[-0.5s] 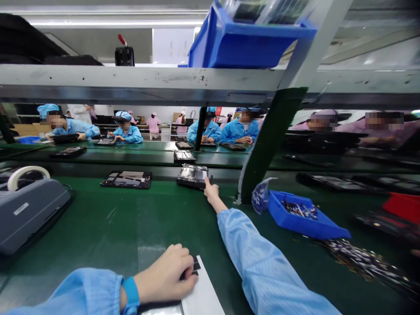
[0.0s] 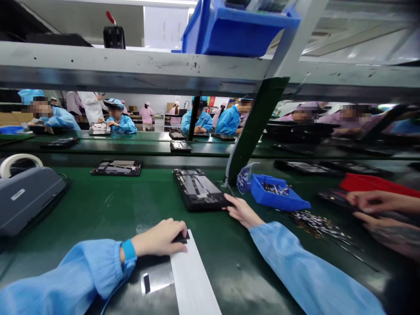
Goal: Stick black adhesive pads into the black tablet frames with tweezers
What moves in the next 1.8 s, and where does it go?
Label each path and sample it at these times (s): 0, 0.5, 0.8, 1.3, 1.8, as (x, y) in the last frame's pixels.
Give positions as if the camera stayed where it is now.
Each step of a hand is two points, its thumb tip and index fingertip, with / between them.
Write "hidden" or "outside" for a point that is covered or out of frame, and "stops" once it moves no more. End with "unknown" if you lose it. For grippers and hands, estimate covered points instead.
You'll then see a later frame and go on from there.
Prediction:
black tablet frame: (199, 189) (232, 261) stops
black tweezers: hidden (314, 243) (217, 222) (199, 226) (231, 228)
black adhesive pad: hidden hidden (184, 239) (185, 241) (213, 244)
left hand: (185, 250)/(184, 239) (184, 245)/(182, 237) (180, 240)/(183, 239) (181, 242)/(185, 240) (188, 237)/(192, 236)
right hand: (221, 193)/(223, 200) (282, 237)/(280, 252) (202, 229)/(204, 238) (189, 234)/(191, 237) (218, 222)/(229, 232)

